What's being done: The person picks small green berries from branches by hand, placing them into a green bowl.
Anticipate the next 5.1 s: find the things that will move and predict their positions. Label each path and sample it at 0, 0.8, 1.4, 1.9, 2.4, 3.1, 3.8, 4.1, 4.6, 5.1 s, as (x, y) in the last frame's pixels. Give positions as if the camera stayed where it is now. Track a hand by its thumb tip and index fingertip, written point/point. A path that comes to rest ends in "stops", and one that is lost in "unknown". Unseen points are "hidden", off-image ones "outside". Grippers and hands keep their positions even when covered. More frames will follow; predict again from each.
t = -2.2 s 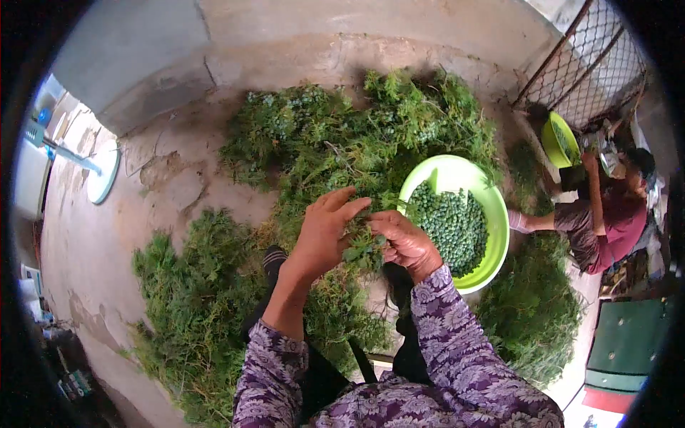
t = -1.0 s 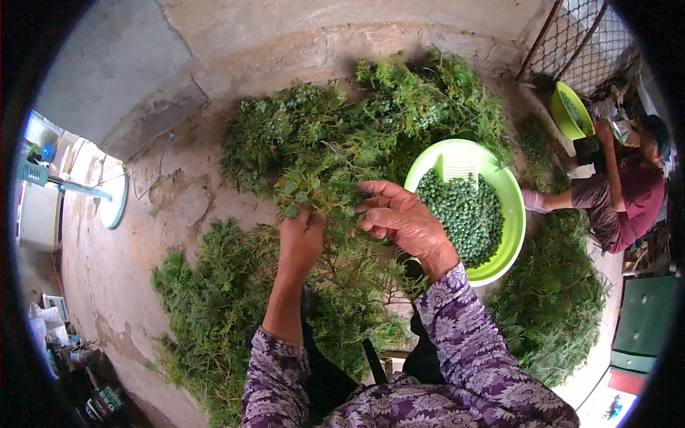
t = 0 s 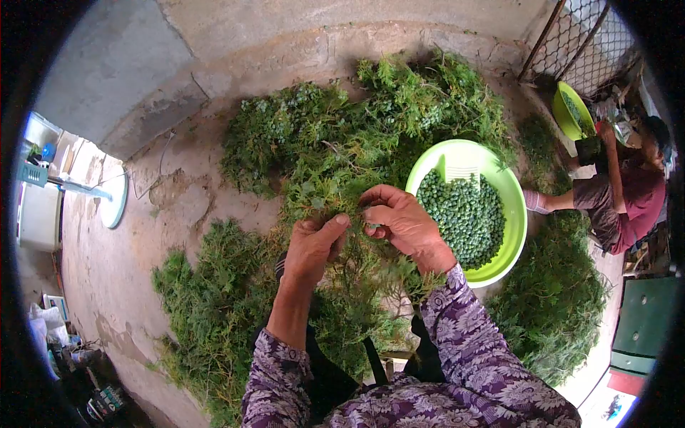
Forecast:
leafy cypress branch bunch with green berries: (345, 230) (305, 244) (307, 249) (301, 260) (308, 259) (350, 206) (346, 221) (339, 223) (323, 220) (322, 219)
left hand: (346, 220)/(342, 231) (270, 202)/(278, 209) (259, 200)/(268, 196) (265, 199)/(275, 200) (272, 193)/(287, 199) (302, 196)/(324, 200) (361, 239)/(355, 226) (344, 219)/(349, 227) (309, 202)/(314, 210) (314, 203)/(321, 214)
right hand: (366, 215)/(362, 203) (493, 165)/(508, 159) (356, 243)/(350, 215) (333, 272)/(325, 250) (329, 269)/(329, 267) (384, 188)/(382, 190) (357, 213)/(361, 220) (367, 187)/(364, 196) (344, 230)/(340, 214) (333, 233)/(337, 233)

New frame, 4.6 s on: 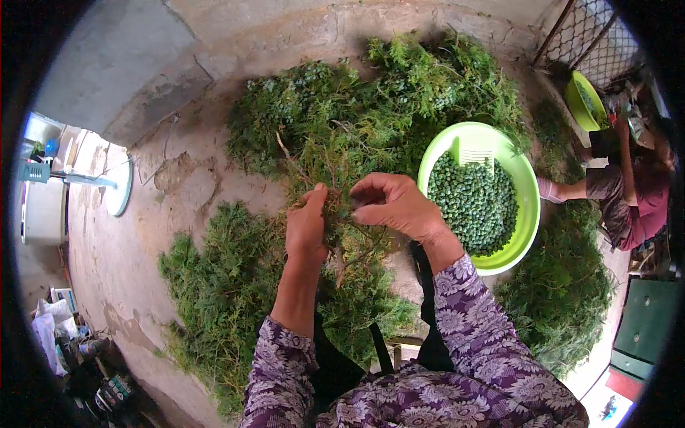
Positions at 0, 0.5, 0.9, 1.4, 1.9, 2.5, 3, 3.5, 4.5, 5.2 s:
leafy cypress branch bunch with green berries: (334, 203) (333, 203) (322, 203) (322, 204) (309, 203) (315, 197) (306, 195) (290, 194) (317, 200) (328, 193)
left hand: (319, 185)/(324, 193) (324, 186)/(332, 197) (317, 187)/(323, 198) (313, 182)/(320, 194) (285, 183)/(297, 192) (282, 185)/(300, 190) (276, 187)/(288, 191) (247, 190)/(255, 192) (309, 181)/(316, 191) (323, 184)/(327, 192)
right hand: (358, 215)/(353, 198) (346, 219)/(349, 218) (357, 241)/(357, 249) (342, 233)/(344, 216) (359, 244)/(351, 246) (314, 237)/(313, 219) (309, 241)/(302, 223) (417, 165)/(413, 153) (325, 238)/(329, 218) (352, 192)/(349, 196)

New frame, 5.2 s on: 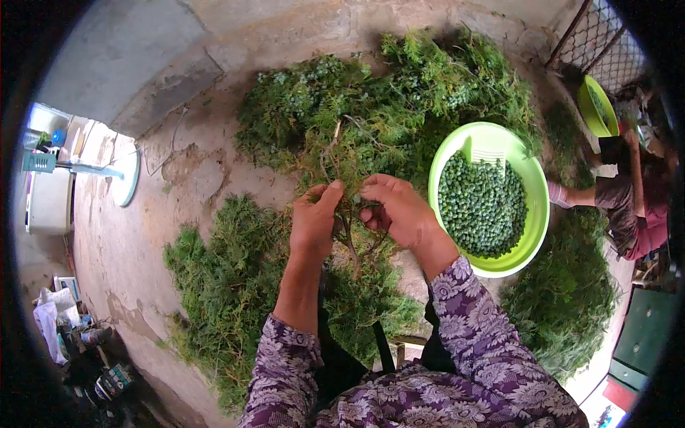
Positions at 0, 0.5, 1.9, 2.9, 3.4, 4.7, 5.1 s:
leafy cypress branch bunch with green berries: (340, 190) (338, 191) (311, 193) (344, 189) (348, 183) (356, 151) (374, 155)
left hand: (336, 181)/(340, 189) (335, 184)/(335, 191) (289, 177)/(295, 181) (330, 182)/(338, 184) (328, 185)/(336, 185) (330, 200)/(337, 189) (350, 207)/(354, 201)
right hand: (366, 190)/(362, 194) (346, 208)/(347, 202) (456, 166)/(457, 150) (365, 224)/(360, 199) (389, 190)/(389, 176) (371, 187)/(356, 171) (372, 193)/(366, 166)

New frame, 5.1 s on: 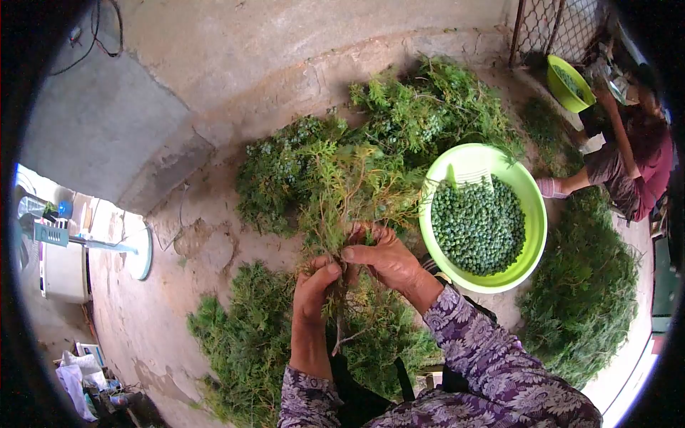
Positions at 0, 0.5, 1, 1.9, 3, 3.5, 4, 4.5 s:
leafy cypress branch bunch with green berries: (345, 219) (352, 213) (338, 230) (350, 235) (329, 242) (326, 244) (338, 246) (327, 242)
left hand: (333, 267)/(338, 260) (327, 245)/(318, 234) (345, 242)/(327, 229) (357, 245)/(353, 236) (327, 248)/(324, 245) (329, 249)/(328, 247) (347, 252)/(341, 246) (321, 251)/(319, 248)
right hand: (348, 253)/(341, 230) (355, 246)/(363, 229) (347, 280)/(352, 265) (378, 226)/(371, 206) (408, 189)/(406, 186) (354, 234)/(353, 221) (366, 229)/(369, 217) (389, 201)/(381, 200)

